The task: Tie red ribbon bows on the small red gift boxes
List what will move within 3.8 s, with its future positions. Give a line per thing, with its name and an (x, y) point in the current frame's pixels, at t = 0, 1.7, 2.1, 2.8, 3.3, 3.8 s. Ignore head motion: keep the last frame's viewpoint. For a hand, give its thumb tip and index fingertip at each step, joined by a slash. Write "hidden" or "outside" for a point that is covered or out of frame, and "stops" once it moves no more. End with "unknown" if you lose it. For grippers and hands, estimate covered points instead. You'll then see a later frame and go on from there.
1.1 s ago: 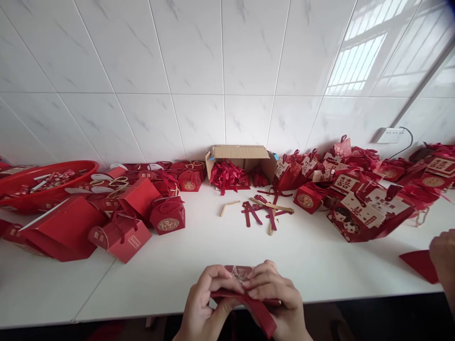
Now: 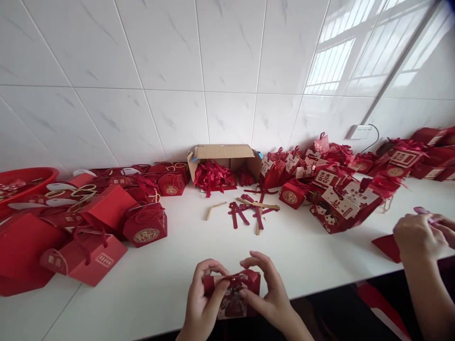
patterned red gift box: (233, 294) (322, 213) stops
small red gift box with cord handle: (87, 257) (90, 273) (211, 272) (182, 216) stops
plain red gift box: (110, 208) (110, 208) (110, 208) (69, 228) (212, 266) (219, 267)
left hand: (224, 277)/(218, 269) (71, 273)/(48, 266) (203, 272)/(203, 249) (58, 227)/(49, 231) (199, 265)/(200, 257) (209, 253)/(212, 253)
right hand: (244, 293)/(250, 258) (282, 252)/(286, 242) (226, 298)/(246, 236) (210, 270)/(232, 232) (235, 265)/(251, 230) (236, 249)/(232, 249)

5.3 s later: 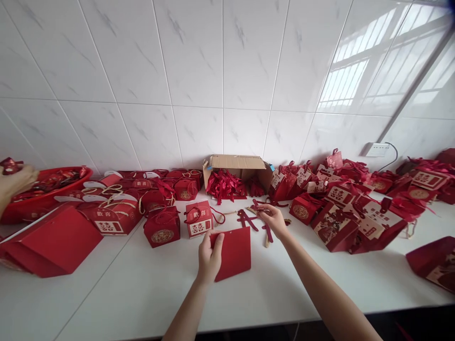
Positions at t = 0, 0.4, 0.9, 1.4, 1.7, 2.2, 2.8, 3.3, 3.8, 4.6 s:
plain red gift box: (232, 253) (232, 247) (232, 247) (232, 247) (234, 248) (242, 263) (240, 266) (238, 271) (243, 280) (252, 300)
red ribbon strap: (260, 208) (264, 253) (250, 315) (251, 275) (249, 258) (243, 278) (239, 271) (236, 270) (238, 285) (237, 314)
left hand: (222, 235)/(222, 240) (225, 247)/(223, 230) (249, 296)/(255, 305) (214, 251)/(201, 233) (224, 239)/(208, 215) (227, 258)/(230, 254) (229, 253)/(228, 252) (229, 260)/(229, 257) (225, 287)/(230, 281) (228, 286)/(236, 280)
right hand: (258, 211)/(257, 209) (280, 246)/(277, 252) (260, 306)/(256, 325) (262, 268)/(257, 274) (258, 254)/(257, 259) (257, 273)/(256, 276) (247, 264)/(242, 266) (245, 258)/(238, 259) (250, 259)/(255, 262) (251, 307)/(257, 300)

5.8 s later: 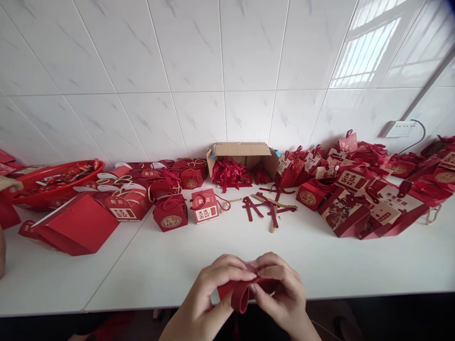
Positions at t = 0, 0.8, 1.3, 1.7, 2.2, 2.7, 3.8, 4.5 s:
plain red gift box: (247, 288) (233, 278) (239, 278) (239, 278) (236, 281) (249, 276) (330, 220) (330, 220)
red ribbon strap: (240, 296) (227, 272) (229, 269) (229, 265) (226, 272) (240, 251) (338, 198) (338, 198)
left hand: (242, 295)/(256, 282) (232, 279)/(230, 259) (232, 274)/(224, 256) (233, 270)/(222, 253) (232, 268)/(223, 250) (246, 263)/(234, 242) (246, 301)/(250, 262) (244, 302)/(244, 258)
right hand: (253, 284)/(257, 280) (246, 279)/(249, 279) (247, 277)/(253, 267) (245, 275)/(243, 267) (243, 271)/(240, 271) (264, 271)/(264, 254) (251, 197)/(252, 193) (250, 191)/(251, 188)

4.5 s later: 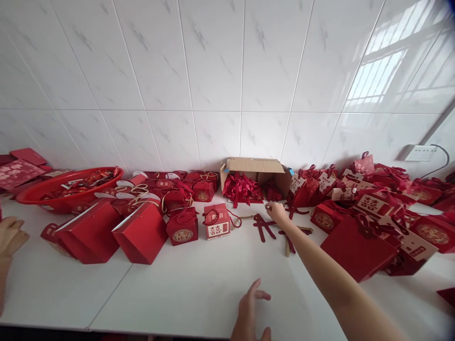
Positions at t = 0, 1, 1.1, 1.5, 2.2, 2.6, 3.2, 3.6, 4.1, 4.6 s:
plain red gift box: (142, 234) (142, 234) (144, 231) (223, 284) (261, 295) (261, 294) (262, 298) (261, 303) (264, 295) (253, 269)
gold and red ribbon strap: hidden (280, 258) (284, 264) (310, 318) (269, 298) (270, 300) (268, 299) (269, 305) (272, 300) (273, 295)
left hand: (258, 337)/(259, 283) (143, 224)/(100, 224) (140, 221)/(113, 220) (211, 287)/(193, 260) (251, 276)/(248, 264) (253, 275)/(251, 270) (250, 286)/(254, 284) (260, 302)/(261, 295) (256, 289)/(258, 281) (246, 263)/(236, 242)
right hand: (263, 207)/(263, 204) (275, 237)/(274, 238) (282, 244)/(282, 245) (313, 302)/(312, 302) (270, 284)/(266, 285) (267, 283)/(263, 281) (270, 286)/(271, 273) (275, 296)/(270, 294) (275, 284)/(268, 284) (280, 300)/(282, 301)

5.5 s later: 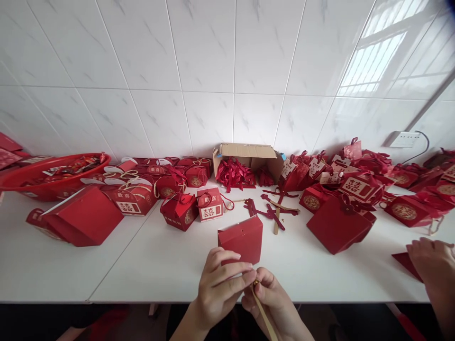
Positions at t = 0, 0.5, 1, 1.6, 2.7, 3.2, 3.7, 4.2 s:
plain red gift box: (241, 242) (241, 242) (241, 242) (242, 246) (243, 252) (246, 258) (250, 261) (251, 263)
gold and red ribbon strap: (264, 313) (263, 310) (255, 311) (262, 253) (243, 257) (246, 261) (252, 265) (234, 271)
left hand: (247, 281)/(256, 274) (247, 278)/(255, 273) (243, 278)/(251, 279) (230, 245)/(219, 241) (232, 243)/(236, 244) (235, 251)/(241, 251) (254, 271)/(238, 246) (214, 266)/(212, 266)
right hand: (257, 286)/(252, 288) (247, 295)/(245, 286) (239, 293)/(236, 293) (264, 249)/(266, 251) (246, 243)/(244, 244) (251, 252)/(248, 252) (255, 255)/(265, 254) (256, 276)/(267, 276)

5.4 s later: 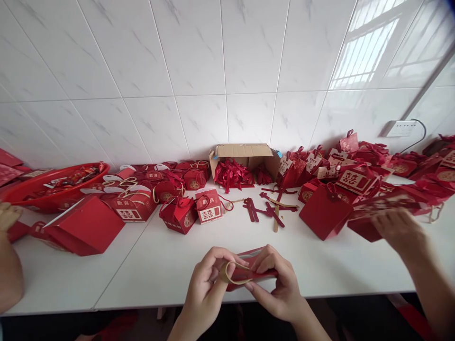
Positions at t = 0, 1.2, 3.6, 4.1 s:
plain red gift box: (249, 267) (246, 263) (323, 218) (323, 218)
gold and red ribbon strap: (233, 276) (239, 304) (328, 194) (328, 194)
plain red gift box: (85, 225) (85, 225) (176, 271) (239, 260)
left hand: (231, 263)/(233, 266) (240, 297)/(238, 271) (182, 268)/(149, 253) (231, 250)/(230, 249)
right hand: (249, 283)/(262, 279) (256, 288)/(264, 293) (292, 242)/(302, 222) (255, 245)/(252, 242)

